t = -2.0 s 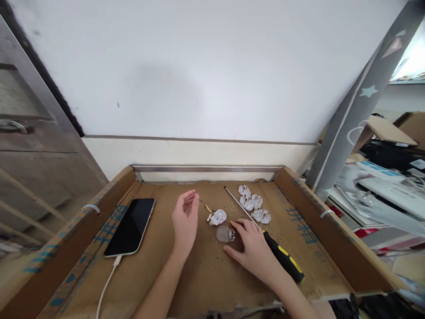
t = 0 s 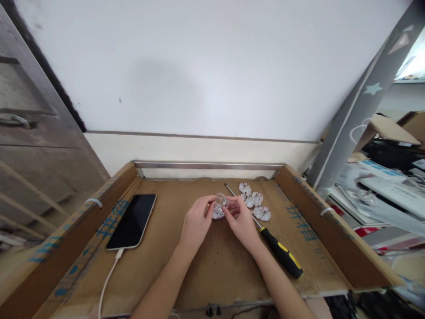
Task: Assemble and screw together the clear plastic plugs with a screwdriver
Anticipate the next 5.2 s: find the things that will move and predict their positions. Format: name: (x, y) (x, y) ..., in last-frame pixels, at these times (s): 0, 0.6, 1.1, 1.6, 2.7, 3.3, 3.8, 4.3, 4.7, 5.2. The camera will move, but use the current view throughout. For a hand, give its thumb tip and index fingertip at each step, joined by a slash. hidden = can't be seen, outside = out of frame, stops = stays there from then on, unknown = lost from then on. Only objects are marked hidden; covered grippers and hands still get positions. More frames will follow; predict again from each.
clear plastic plug cover: (221, 200) (219, 202) (228, 200) (231, 204) (228, 206) (227, 207) (233, 205) (235, 203) (236, 201) (230, 202)
small brass pin: hidden hidden hidden hidden hidden hidden hidden (210, 212) (211, 209) (213, 221)
left hand: (212, 204)/(216, 200) (213, 201)/(213, 196) (208, 207)/(211, 202) (206, 204)/(209, 205) (221, 210)/(228, 205) (220, 209)/(227, 201) (225, 217)/(225, 215) (213, 215)/(210, 212) (208, 211)/(207, 213) (208, 208)/(211, 204)
right hand: (224, 208)/(226, 201) (221, 211)/(224, 200) (230, 200)/(226, 196) (228, 204)/(227, 195) (225, 206)/(225, 196) (224, 207)/(222, 197) (234, 198)/(235, 194) (236, 198)/(236, 192) (233, 199)/(233, 192) (227, 205)/(226, 195)

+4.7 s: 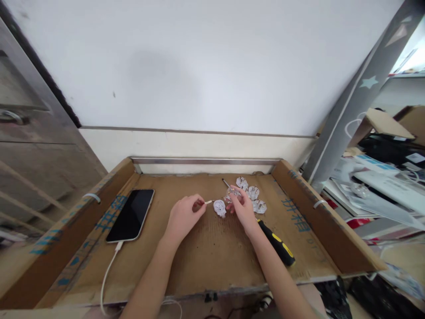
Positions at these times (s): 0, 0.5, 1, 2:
clear plastic plug cover: (232, 195) (226, 197) (228, 197) (221, 199)
small brass pin: (207, 203) (209, 214) (212, 211) (212, 200)
left hand: (205, 205)/(204, 207) (205, 202)/(207, 198) (209, 211)/(211, 212) (213, 203)/(212, 202)
right hand: (228, 193)/(230, 187) (223, 199)/(223, 190) (224, 198)/(225, 189) (217, 205)/(219, 191)

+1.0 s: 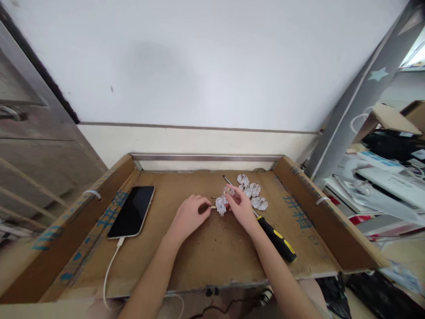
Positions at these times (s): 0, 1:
small brass pin: (212, 207) (213, 197)
left hand: (209, 207)/(212, 208) (214, 200)/(212, 198)
right hand: (225, 194)/(225, 185) (217, 201)/(220, 188)

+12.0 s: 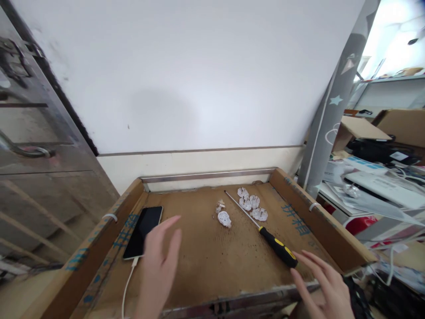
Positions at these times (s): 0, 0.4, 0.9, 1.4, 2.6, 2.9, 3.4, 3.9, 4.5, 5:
clear plastic plug cover: (220, 206) (217, 205) (217, 204) (213, 202) (218, 216) (218, 214) (216, 213) (215, 210) (219, 207) (220, 209)
white plastic plug base: (224, 219) (224, 219) (224, 219) (224, 219) (219, 218) (218, 216) (216, 215) (217, 206) (219, 202) (220, 203)
left hand: (190, 223)/(191, 211) (221, 207)/(222, 199) (222, 209)/(220, 197) (214, 208)/(214, 194) (223, 225)/(223, 208) (222, 225)/(222, 207) (218, 221)/(219, 204) (216, 215)/(219, 201) (218, 208)/(218, 201) (216, 204)/(218, 201)
right hand: (290, 272)/(292, 251) (274, 244)/(272, 238) (272, 248)/(270, 240) (217, 197)/(213, 199) (223, 212)/(221, 211) (223, 212)/(220, 211) (220, 213)/(219, 208) (223, 208)/(219, 203) (223, 208)/(220, 201) (224, 208)/(223, 202)

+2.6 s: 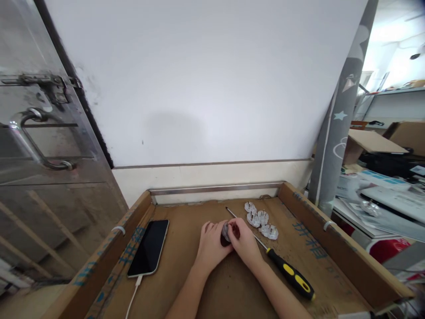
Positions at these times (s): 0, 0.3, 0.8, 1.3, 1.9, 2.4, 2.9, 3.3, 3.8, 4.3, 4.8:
clear plastic plug cover: (226, 232) (225, 230) (224, 229) (223, 226) (227, 223) (228, 224) (234, 221) (233, 224) (206, 217) (208, 221) (210, 216)
white plastic plug base: (226, 235) (225, 232) (224, 231) (225, 222) (227, 217) (228, 218) (234, 216) (233, 218) (206, 213) (210, 218) (213, 215)
black and yellow screwdriver: (279, 263) (279, 263) (279, 263) (279, 263) (279, 263) (279, 263) (279, 263) (279, 263) (279, 259) (334, 259) (293, 249)
left hand: (231, 243)/(230, 224) (230, 242)/(229, 223) (225, 237)/(227, 219) (224, 232)/(227, 215) (226, 224)/(226, 216) (224, 219)/(225, 216) (228, 217)/(228, 213) (227, 218)/(227, 215) (201, 211)/(201, 207) (203, 214)/(206, 211) (212, 212)/(210, 208)
right hand: (231, 228)/(229, 227) (231, 228)/(228, 227) (228, 229)/(227, 223) (230, 224)/(227, 218) (231, 223)/(228, 216) (232, 224)/(231, 218) (234, 218)/(233, 218) (234, 221)/(234, 220) (269, 259)/(269, 239) (338, 248)/(343, 249) (285, 228)/(293, 240)

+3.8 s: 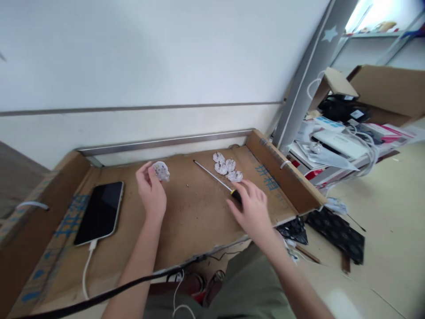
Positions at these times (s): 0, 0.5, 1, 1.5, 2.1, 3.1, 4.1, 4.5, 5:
white plastic plug base: (161, 170) (169, 175) (171, 172) (172, 173) (169, 173) (202, 197) stops
black and yellow screwdriver: (238, 198) (284, 192) (253, 191) (269, 190) (255, 185) (298, 185) (293, 178) (254, 141) (240, 141)
tiny metal screw: (187, 185) (187, 185) (187, 185) (187, 185) (190, 188) (202, 187) hidden hidden hidden
left hand: (155, 170)/(155, 165) (159, 172)/(164, 169) (170, 169)/(168, 165) (173, 170)/(169, 166) (169, 170)/(166, 166) (202, 190)/(203, 188) (202, 190)/(204, 189) (203, 190)/(203, 187) (203, 194)/(202, 193)
right hand: (230, 201)/(231, 185) (298, 186)/(301, 186) (246, 175)/(253, 186) (269, 170)/(274, 185) (263, 160)/(265, 175) (345, 143)/(322, 176) (327, 123)/(316, 156) unknown

